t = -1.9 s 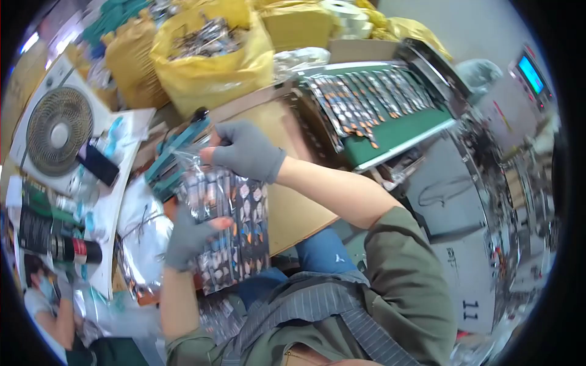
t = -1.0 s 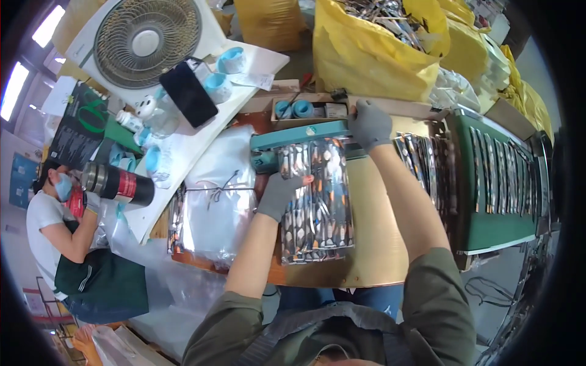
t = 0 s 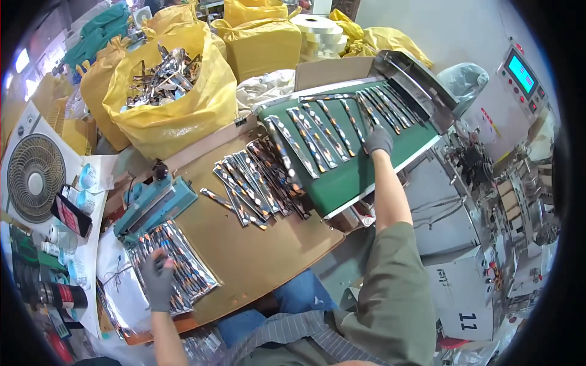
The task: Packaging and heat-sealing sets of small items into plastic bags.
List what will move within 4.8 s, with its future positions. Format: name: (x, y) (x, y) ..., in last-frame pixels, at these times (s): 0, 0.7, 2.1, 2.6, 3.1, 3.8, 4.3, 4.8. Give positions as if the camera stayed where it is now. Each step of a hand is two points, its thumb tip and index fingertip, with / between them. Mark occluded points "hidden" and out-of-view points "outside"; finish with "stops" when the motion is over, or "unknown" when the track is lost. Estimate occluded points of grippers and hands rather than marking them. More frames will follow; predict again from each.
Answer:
few patterned chopstick wrappers: (366, 117) (292, 290) (244, 339) (249, 364) (250, 336) (257, 337) (213, 306) (322, 250)
bare wooden chopsticks: hidden hidden (217, 287) (260, 261) (252, 268) (261, 258) (330, 177) (461, 153)
left hand: (168, 262)/(162, 251) (293, 295)/(296, 300) (252, 316)/(253, 303) (246, 317)/(264, 319) (241, 312)/(261, 313) (241, 314)/(260, 320) (228, 280)/(240, 275) (271, 263)/(270, 269)
right hand: (372, 129)/(373, 132) (328, 246)/(311, 240) (206, 295)/(213, 300) (251, 258)/(260, 272) (251, 249)/(247, 248) (271, 234)/(257, 228) (360, 145)/(349, 148) (453, 155)/(452, 156)

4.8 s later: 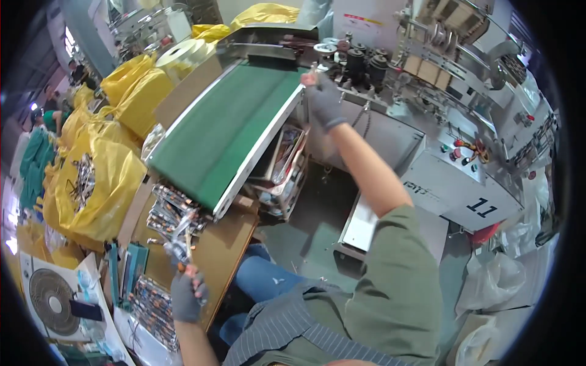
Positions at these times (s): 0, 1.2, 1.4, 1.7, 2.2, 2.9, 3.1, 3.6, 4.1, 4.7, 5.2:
bundle of wrapped chopsticks: (174, 212) (174, 212) (174, 212) (195, 196) (202, 199) (194, 219) (195, 222) (171, 255) (159, 259) (218, 312) (219, 329)
couple of wrapped chopstick packets: hidden hidden hidden hidden (149, 357) (149, 356) (171, 270) hidden hidden hidden hidden
left hand: (186, 267)/(191, 272) (59, 187)/(58, 185) (97, 224)/(99, 221) (144, 337)/(142, 334) (154, 362)/(151, 365) (170, 365)/(173, 360) (182, 285)/(180, 285) (164, 247)/(164, 246) (184, 275)/(164, 257) (204, 335)/(209, 331) (135, 351)/(139, 350)
right hand: (303, 84)/(306, 85) (345, 169)/(344, 158) (235, 216)/(226, 195) (183, 191)/(183, 165) (194, 192)/(202, 172) (182, 201)/(198, 185) (178, 196)/(202, 184) (154, 243)/(153, 239) (153, 281)/(141, 241) (172, 288)/(179, 291) (170, 313)/(168, 316)

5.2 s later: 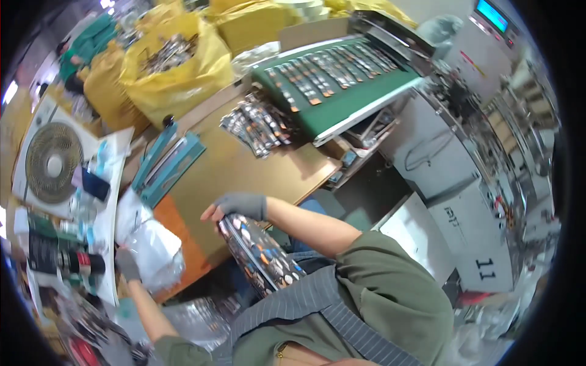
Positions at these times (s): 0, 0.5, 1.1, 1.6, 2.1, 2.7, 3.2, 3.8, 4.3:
teal heat sealer lever: (153, 158) (153, 158) (153, 158) (153, 158) (153, 158) (164, 145) (163, 159) (161, 149) (161, 149)
bundle of wrapped chopsticks: (258, 253) (275, 240) (261, 239) (215, 169) (210, 174) (215, 193) (198, 188) (196, 205) (188, 204)
small clear plastic bag: (154, 249) (197, 216) (258, 234) (217, 166) (208, 172) (213, 190) (197, 186) (196, 205) (188, 204)
left hand: (123, 242)/(127, 243) (173, 207)/(181, 205) (253, 255)/(252, 252) (172, 173)/(176, 170) (183, 161)/(190, 158) (204, 180)/(204, 178) (185, 180)/(187, 180) (178, 203)/(175, 199) (251, 125)/(238, 134)
right hand: (219, 213)/(210, 216) (241, 195)/(233, 202) (271, 248)/(264, 240) (231, 135)/(229, 123) (231, 116)/(232, 99) (184, 109)/(191, 103) (189, 122)/(196, 120) (217, 96)/(229, 89) (258, 114)/(279, 98)

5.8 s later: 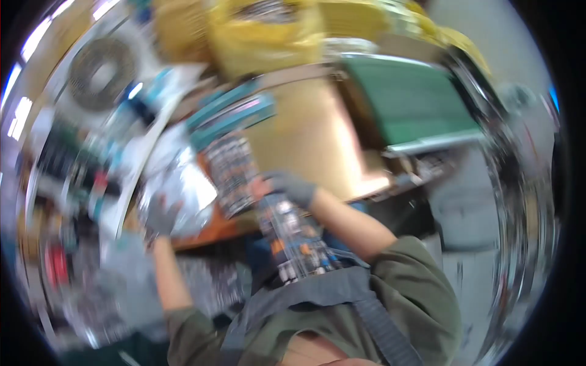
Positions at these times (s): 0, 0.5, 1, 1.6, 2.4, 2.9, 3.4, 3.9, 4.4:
teal heat sealer lever: (223, 103) (223, 103) (223, 103) (223, 103) (223, 103) (223, 103) (224, 98) (213, 112) (209, 103)
bundle of wrapped chopsticks: (291, 238) (290, 238) (318, 216) (315, 135) (317, 147) (296, 136) (268, 167) (247, 155) (262, 146)
small clear plastic bag: (179, 201) (225, 198) (288, 164) (313, 133) (318, 147) (295, 135) (267, 163) (247, 154) (262, 146)
left hand: (181, 207)/(164, 196) (233, 187)/(238, 187) (313, 198)/(303, 194) (286, 142)/(283, 137) (303, 122)/(300, 122) (295, 147)/(267, 119) (253, 136)/(250, 141) (225, 135)/(226, 137) (163, 197)/(157, 195)
right hand: (260, 190)/(253, 192) (254, 190)/(243, 186) (309, 161)/(291, 170) (348, 112)/(346, 108) unknown

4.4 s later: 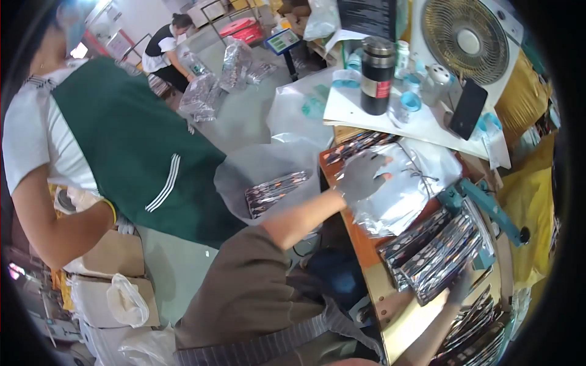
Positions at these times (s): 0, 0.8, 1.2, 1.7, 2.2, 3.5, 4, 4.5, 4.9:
bundle of wrapped chopsticks: (443, 256) (423, 238) stops
small clear plastic bag: (443, 256) (423, 238) stops
bundle of wrapped chopsticks: (472, 329) (472, 329) (472, 329) (472, 329) (472, 329) (473, 327) (464, 312) (468, 329) (380, 356)
small clear plastic bag: (389, 188) (403, 292) (454, 266) (442, 251) (450, 304) (452, 276) (455, 275) (474, 273) (423, 328)
single wrapped chopstick packet: hidden hidden hidden (429, 339) (410, 339) hidden hidden hidden hidden
left hand: (389, 178)/(389, 168) (402, 279)/(410, 286) (455, 293)/(465, 283) (444, 309)/(453, 300) (449, 306)/(447, 311) (468, 308)/(469, 290) (473, 300)/(463, 298) (437, 331)/(472, 299) (412, 345)/(420, 344)
right hand: (475, 259)/(474, 259) (420, 284)/(423, 287) (429, 342)/(457, 345) (406, 357)/(412, 361) (387, 355)/(381, 355) (475, 350)/(486, 351) (471, 306)/(467, 306) (441, 333)/(485, 313) (433, 336)/(440, 313)

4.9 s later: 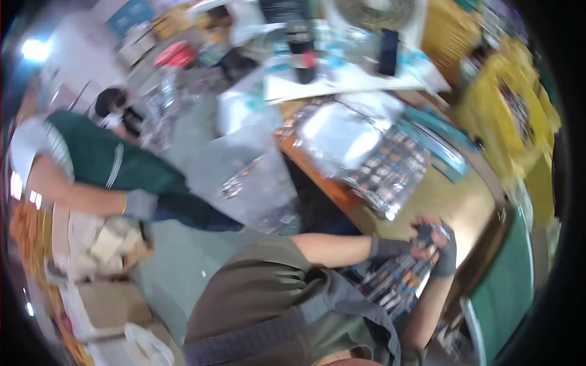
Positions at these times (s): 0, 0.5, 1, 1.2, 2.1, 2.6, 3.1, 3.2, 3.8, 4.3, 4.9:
teal heat sealer lever: (440, 130) (440, 130) (440, 130) (440, 130) (440, 130) (432, 121) (421, 129) (423, 127) (441, 125) stops
bundle of wrapped chopsticks: (401, 273) (406, 271) (442, 256) (470, 211) (451, 220) (418, 189) (415, 176) (415, 175) (387, 156) (388, 157) (266, 156)
small clear plastic bag: (426, 233) (443, 224) (442, 251) (468, 209) (452, 219) (418, 187) (413, 176) (413, 176) (387, 157) (389, 157) (275, 158)
left hand: (425, 252)/(433, 250) (418, 253)/(414, 243) (445, 217)/(447, 208) (452, 189)/(451, 184) (480, 203)/(479, 199) (430, 170)/(423, 159) (423, 160)/(413, 159) (422, 161)/(411, 159) (376, 117)/(372, 111) (186, 186)/(173, 182) (198, 196)/(198, 206)
right hand: (439, 232)/(432, 214) (421, 254)/(419, 245) (467, 244)/(466, 244) (499, 222)/(499, 220) (480, 219)/(487, 218) (465, 123)/(473, 129) (458, 141)/(460, 145) (459, 139)/(460, 145) (399, 151)/(407, 149) (398, 147)/(400, 144) (234, 195)/(224, 181)

